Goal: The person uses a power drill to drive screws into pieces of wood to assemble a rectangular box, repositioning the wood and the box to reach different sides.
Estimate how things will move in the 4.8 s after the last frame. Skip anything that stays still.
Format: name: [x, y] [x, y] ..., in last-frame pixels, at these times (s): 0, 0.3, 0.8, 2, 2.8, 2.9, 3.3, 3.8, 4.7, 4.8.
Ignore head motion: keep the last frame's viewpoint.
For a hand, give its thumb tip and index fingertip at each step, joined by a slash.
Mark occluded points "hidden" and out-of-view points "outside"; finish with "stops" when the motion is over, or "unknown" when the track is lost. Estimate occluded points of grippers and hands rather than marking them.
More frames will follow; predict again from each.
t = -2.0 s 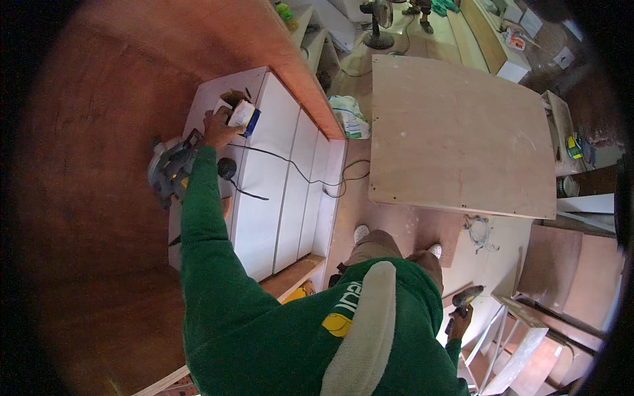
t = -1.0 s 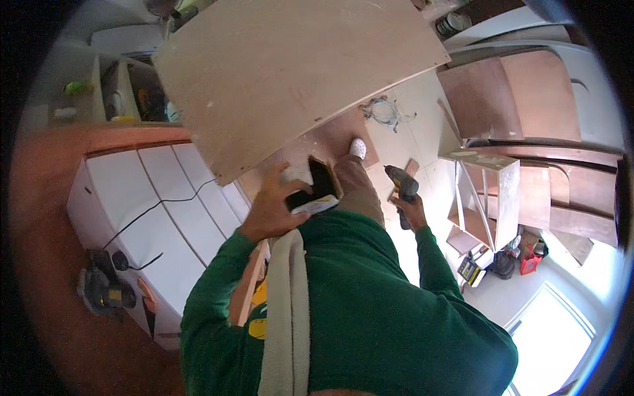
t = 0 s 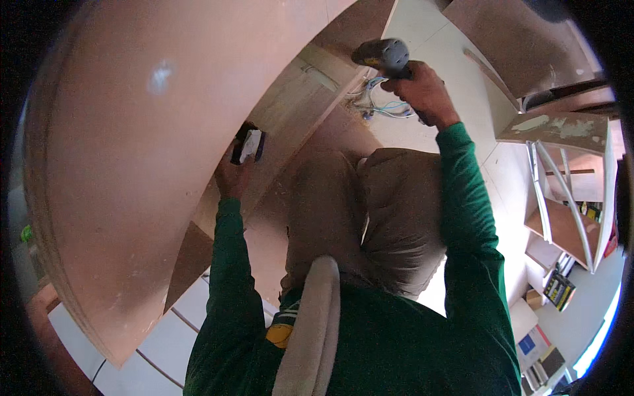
gray and yellow cordless drill: [386, 57] [379, 47] [342, 56] [379, 57] [400, 63] [399, 63] [402, 63] [410, 56] [377, 62] [373, 63]
left hand: [253, 155]/[235, 141] [310, 128]/[302, 103] [334, 106]/[311, 82] [330, 100]/[330, 83] [337, 99]/[334, 86] [335, 98]/[331, 88] [338, 99]/[334, 88] [332, 104]/[330, 92] [235, 137]/[235, 132] [233, 135]/[231, 131]
right hand: [386, 83]/[393, 76] [384, 78]/[392, 71] [348, 75]/[354, 71] [384, 90]/[394, 81] [421, 83]/[408, 61] [416, 83]/[406, 62] [408, 90]/[410, 74] [405, 88]/[411, 78] [376, 96]/[383, 90] [373, 97]/[379, 93]

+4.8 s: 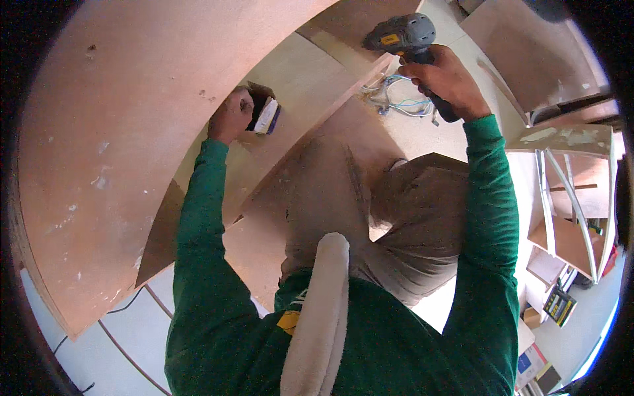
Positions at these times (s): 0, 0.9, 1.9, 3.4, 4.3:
gray and yellow cordless drill: [406, 38] [413, 53] [392, 48] [362, 40] [359, 40]
left hand: [248, 105]/[248, 100] [347, 83]/[348, 78] stops
right hand: [404, 67]/[408, 69] [410, 78]/[413, 81] [396, 72]/[396, 75] [372, 64]/[383, 66] [366, 63]/[376, 64]

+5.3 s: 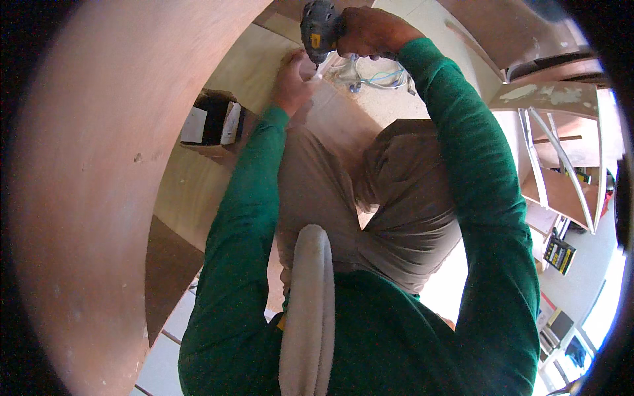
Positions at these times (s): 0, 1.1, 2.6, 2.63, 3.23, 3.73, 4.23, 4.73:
gray and yellow cordless drill: [320, 29] [320, 44] [369, 32] [371, 29] [291, 34] [279, 63] [167, 260] [171, 283]
left hand: [316, 73]/[308, 55] [316, 79]/[302, 60] [220, 114]/[216, 100] [216, 117]/[214, 104] [231, 131]/[219, 110] [177, 194]/[163, 192] [202, 276]/[197, 274] [210, 278]/[206, 278]
right hand: [341, 52]/[347, 46] [343, 53]/[344, 35] [371, 54]/[378, 43] [366, 56]/[374, 44] [301, 62]/[305, 49] [244, 54]/[244, 52] [191, 264]/[188, 253] [191, 283]/[182, 273]

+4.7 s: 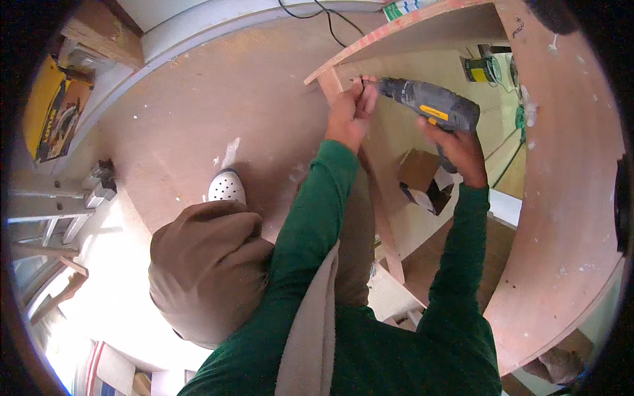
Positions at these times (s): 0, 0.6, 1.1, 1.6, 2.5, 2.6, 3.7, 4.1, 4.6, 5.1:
gray and yellow cordless drill: [438, 107] [421, 77] [419, 68] [420, 65] [416, 64] [416, 64] [412, 66] [424, 98] [412, 115] [412, 115]
left hand: [357, 83]/[360, 78] [351, 79]/[355, 75] [350, 79]/[354, 75] [351, 82]/[355, 76] [352, 81]/[352, 77] [352, 80]/[352, 77] [358, 102]/[333, 88] [356, 105]/[341, 92] [367, 109]/[350, 95] [354, 106]/[337, 89]
right hand: [422, 120]/[425, 114] [410, 96]/[414, 85] [409, 88]/[416, 83] [411, 87]/[418, 85] [407, 86]/[414, 80] [407, 86]/[414, 79] [406, 88]/[409, 73] [422, 115]/[429, 99] [472, 90]/[471, 85] [446, 61]/[450, 59]

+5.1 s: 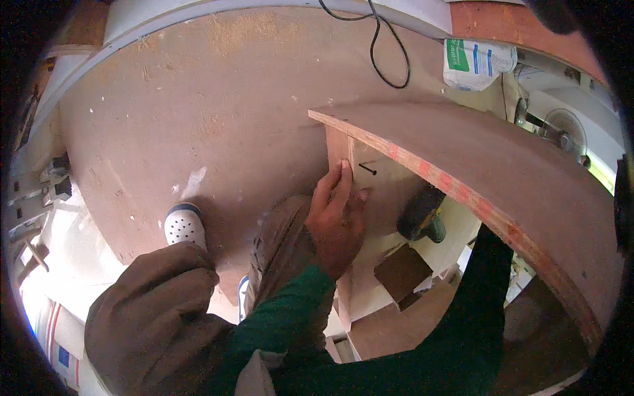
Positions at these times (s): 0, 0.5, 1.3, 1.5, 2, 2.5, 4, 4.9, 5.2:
gray and yellow cordless drill: [422, 213] [422, 213] [422, 213] [427, 207] [441, 217] [469, 275] [460, 257] [455, 239] [448, 241]
right hand: [485, 128]/[489, 127] [479, 120]/[485, 119] [481, 154]/[492, 150] [430, 214]/[451, 191] [424, 228]/[441, 206] [446, 249]/[453, 241] [437, 239]/[458, 196] [437, 232]/[452, 193] [436, 230]/[447, 191]

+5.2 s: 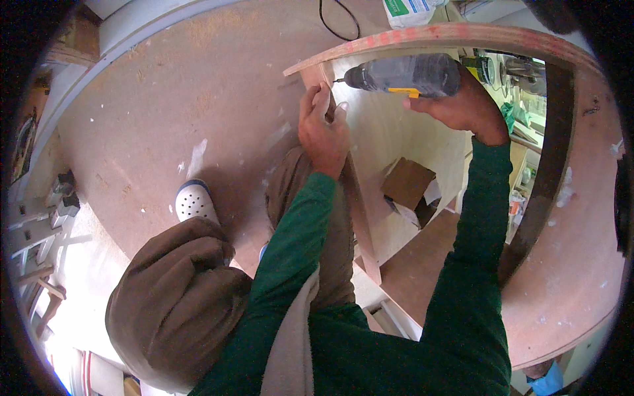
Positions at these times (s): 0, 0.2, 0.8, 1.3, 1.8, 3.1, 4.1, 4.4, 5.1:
gray and yellow cordless drill: [408, 76] [404, 77] [397, 75] [409, 81] [496, 237] [454, 284] [457, 286] [449, 282] [446, 277]
black screw: hidden hidden hidden hidden hidden hidden [386, 204] [379, 202] [373, 201]
left hand: [341, 108]/[325, 85] [339, 107]/[326, 86] [342, 106]/[321, 85] [339, 105]/[326, 89] [422, 206]/[431, 204] [412, 190]/[420, 180] [380, 204]/[381, 196] [372, 205]/[375, 197] [371, 205]/[373, 199]
right hand: [410, 103]/[404, 72] [407, 103]/[403, 76] [402, 97]/[401, 67] [402, 96]/[408, 60] [473, 230]/[478, 219] [442, 262]/[446, 257] [426, 270]/[429, 257] [416, 267]/[422, 252] [417, 261]/[422, 249]

